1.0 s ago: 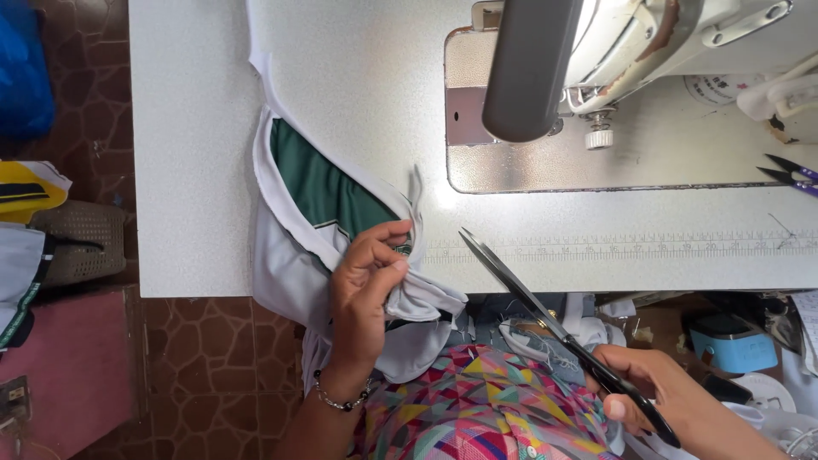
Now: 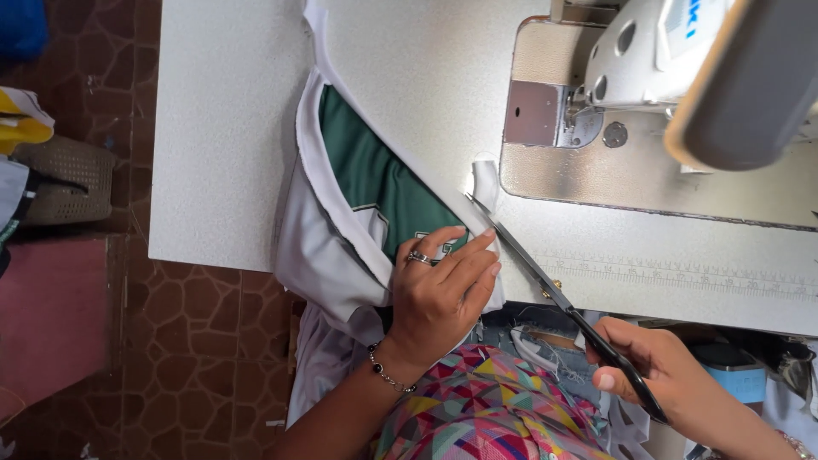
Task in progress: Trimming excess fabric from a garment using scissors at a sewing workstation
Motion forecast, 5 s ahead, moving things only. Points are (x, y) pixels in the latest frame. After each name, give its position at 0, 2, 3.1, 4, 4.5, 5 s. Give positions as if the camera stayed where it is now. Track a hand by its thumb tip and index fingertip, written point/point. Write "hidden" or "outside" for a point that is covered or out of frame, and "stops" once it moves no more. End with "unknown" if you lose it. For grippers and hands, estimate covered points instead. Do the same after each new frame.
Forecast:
large black tailor's scissors: (565, 304) hidden (684, 279) (707, 218) stops
white and green jersey: (364, 224) (398, 428) (372, 419) (389, 333) outside (340, 373)
white and green jersey: hidden (432, 1) (405, 105) (411, 25) (431, 75) outside
left hand: (491, 261)/(494, 258) (438, 400)/(436, 368) (392, 383)/(390, 324) (384, 329)/(380, 304) (314, 450)/(294, 406) (344, 360)/(338, 333)

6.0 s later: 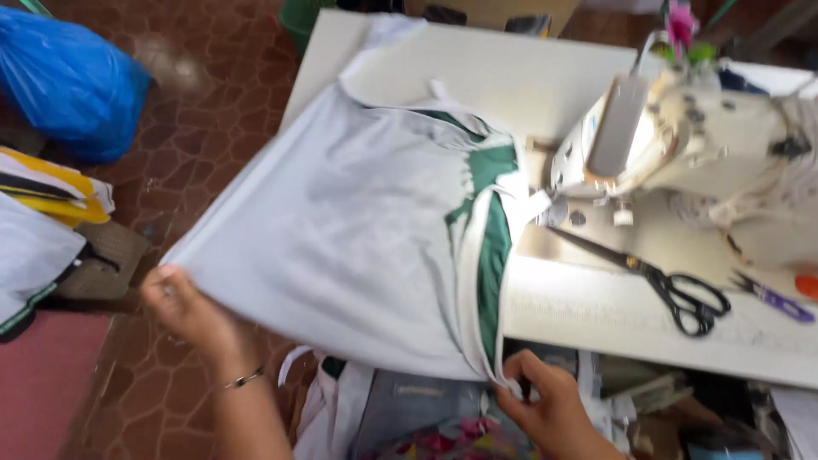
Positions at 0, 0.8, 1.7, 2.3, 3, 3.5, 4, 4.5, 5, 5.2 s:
large black tailor's scissors: (645, 271) (645, 271) (644, 272) (629, 394) (613, 377) (702, 276) (709, 271) stops
white and green jersey: (377, 230) (399, 221) (396, 231) (386, 239) (382, 236) (385, 200) (397, 228) (259, 355) (391, 319) (390, 304)
left hand: (187, 262)/(181, 259) (475, 228)/(475, 215) (488, 366)/(485, 368) (497, 372)/(478, 363) (499, 385)/(484, 370) (500, 185)/(499, 193) (464, 168)/(466, 160) (67, 291)/(62, 292) (374, 231)/(393, 237) (399, 310)/(413, 272)
right hand: (498, 386)/(513, 384) (511, 379)/(512, 368) (697, 329)/(689, 291) (681, 443)/(705, 425) (669, 426)/(700, 398) (722, 332)/(747, 308) (483, 341)/(482, 357) outside outside outside/(581, 455)

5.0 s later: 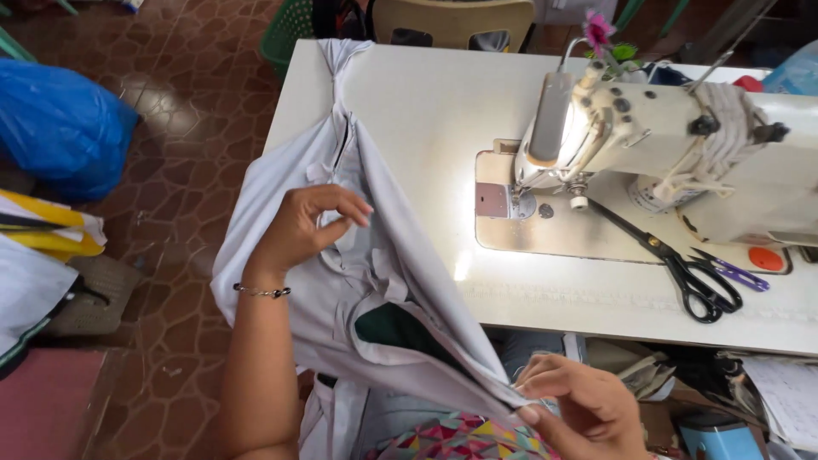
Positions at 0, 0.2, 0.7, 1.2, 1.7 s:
white and green jersey: (358, 275) (361, 267) (249, 413) (398, 269) (392, 250)
white jersey: (340, 55) (340, 55) (364, 76) (408, 80) (408, 80)
left hand: (351, 223)/(368, 226) (380, 296)/(390, 261) (291, 264)/(258, 260) (432, 152)/(446, 149) (463, 197)/(470, 159)
right hand: (517, 410)/(516, 405) (537, 401)/(537, 393) outside (504, 289)/(504, 270) (546, 313)/(546, 291)

